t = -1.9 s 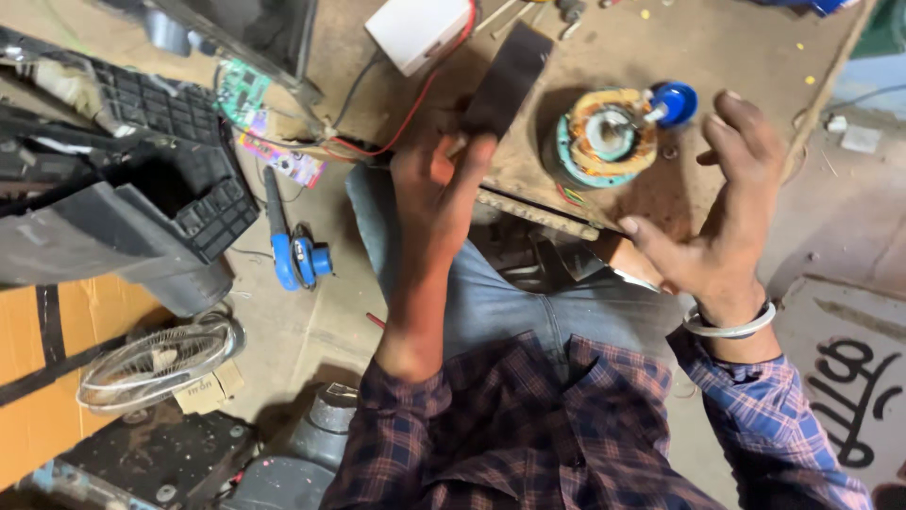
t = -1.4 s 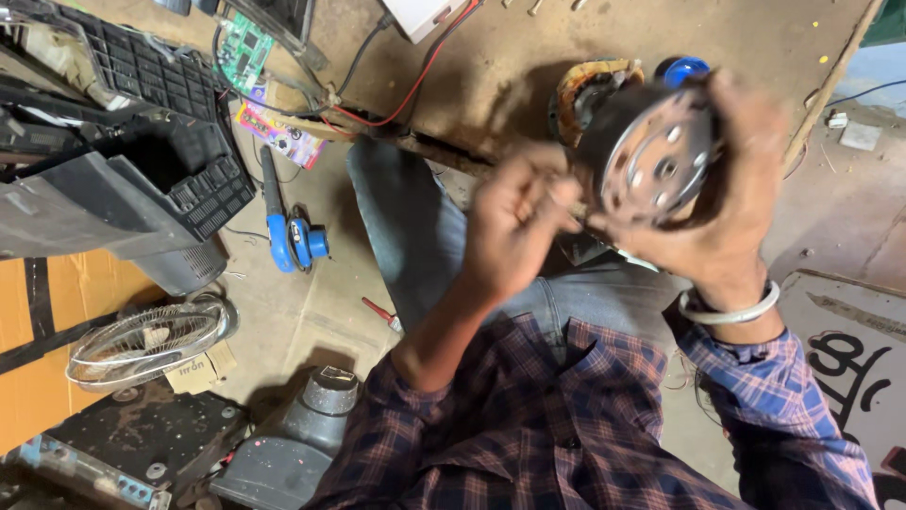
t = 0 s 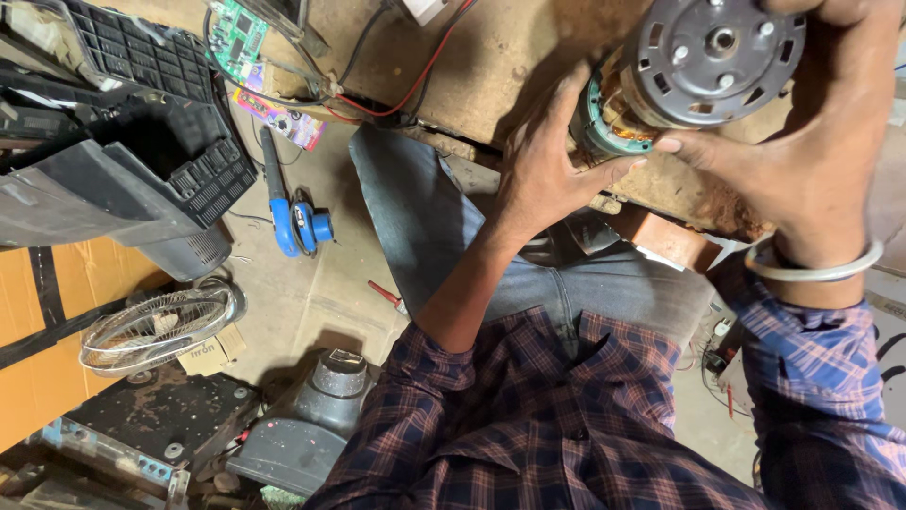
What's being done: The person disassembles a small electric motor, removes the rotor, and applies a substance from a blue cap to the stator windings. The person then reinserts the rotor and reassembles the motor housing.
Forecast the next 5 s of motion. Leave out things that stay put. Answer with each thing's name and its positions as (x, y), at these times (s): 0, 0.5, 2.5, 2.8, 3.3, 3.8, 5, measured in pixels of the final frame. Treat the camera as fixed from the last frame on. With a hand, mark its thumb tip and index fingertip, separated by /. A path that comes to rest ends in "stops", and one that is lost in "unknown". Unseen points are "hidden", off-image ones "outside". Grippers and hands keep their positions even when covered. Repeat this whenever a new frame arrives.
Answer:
dark metal motor end cover: (715, 54) (710, 66) (658, 82) (643, 159) (656, 229) (644, 141) (715, 100)
motor body with green stator and shaft: (612, 116) (606, 113) (599, 124) (595, 144) (636, 177) (604, 129) (615, 128)
left hand: (635, 165)/(580, 63) (633, 165)/(580, 59) (633, 164)/(578, 60) (618, 179)/(595, 92) (605, 250)/(608, 128) (557, 114)/(560, 110) (630, 98)/(617, 96)
right hand: (662, 149)/(786, 32) (642, 139)/(781, 44) unknown

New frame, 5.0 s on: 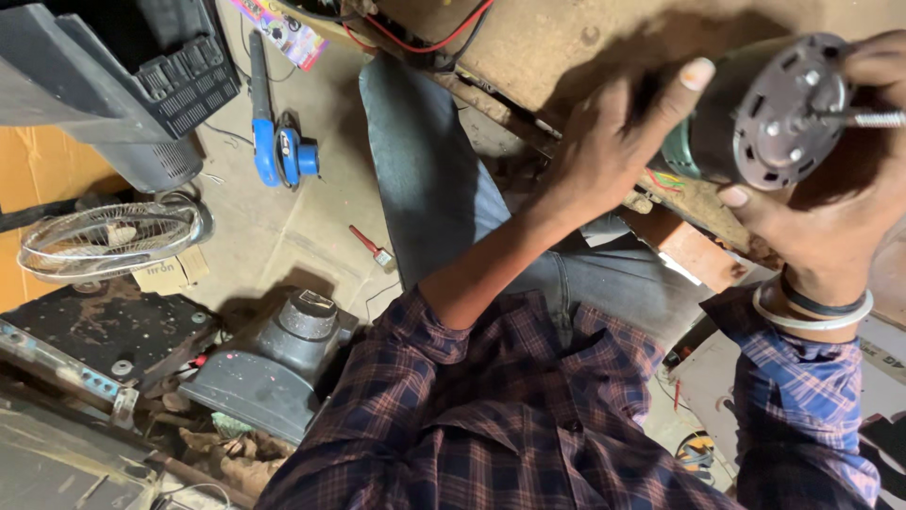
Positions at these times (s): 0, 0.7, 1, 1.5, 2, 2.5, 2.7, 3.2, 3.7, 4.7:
dark metal motor end cover: (776, 113) (771, 143) (766, 141) (761, 151) (753, 152) (712, 187) (698, 214) (676, 254) (697, 189) (698, 151)
motor body with green stator and shaft: (682, 127) (692, 126) (686, 127) (693, 126) (685, 127) (693, 120) (682, 164) (682, 210) (685, 147) (671, 104)
left hand: (689, 92)/(663, 84) (712, 83)/(691, 79) (701, 77)/(685, 90) (697, 76)/(684, 79) (696, 81)/(696, 76) (711, 160)/(672, 70) (672, 254)/(666, 114) (653, 255)/(684, 147) (680, 212)/(670, 87) (663, 192)/(637, 53)
right hand: (715, 198)/(843, 87) (724, 221)/(837, 73) (732, 221)/(835, 70) (724, 235)/(817, 80) (710, 237)/(816, 85) (674, 250)/(774, 129) (711, 282)/(776, 168) (862, 291)/(718, 151) (711, 219)/(719, 225) (692, 209)/(704, 211)

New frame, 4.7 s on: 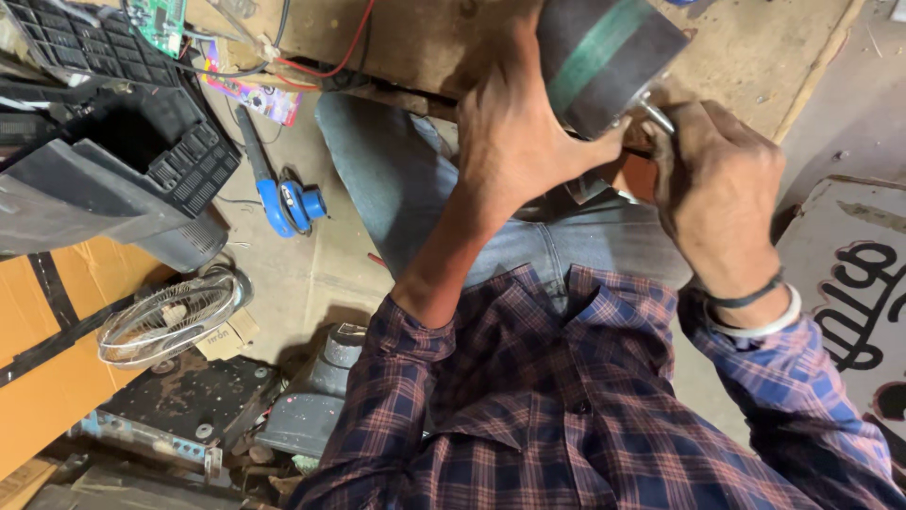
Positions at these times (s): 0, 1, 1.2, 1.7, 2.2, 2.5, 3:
dark metal motor end cover: (633, 79) (626, 85) (613, 59) (600, 36) (590, 44) (595, 39) (588, 42)
motor body with green stator and shaft: (590, 42) (598, 44) (564, 27) hidden hidden hidden hidden
left hand: (618, 130)/(537, 5) (649, 99)/outside (629, 70)/outside (619, 91)/outside (624, 100)/outside (619, 109)/outside (620, 95)/outside
right hand: (644, 138)/(660, 136) (629, 135)/(646, 147) (632, 130)/(658, 103) (842, 45)/(706, 48) outside/(652, 6) (601, 17)/(633, 28) (614, 17)/(612, 12)

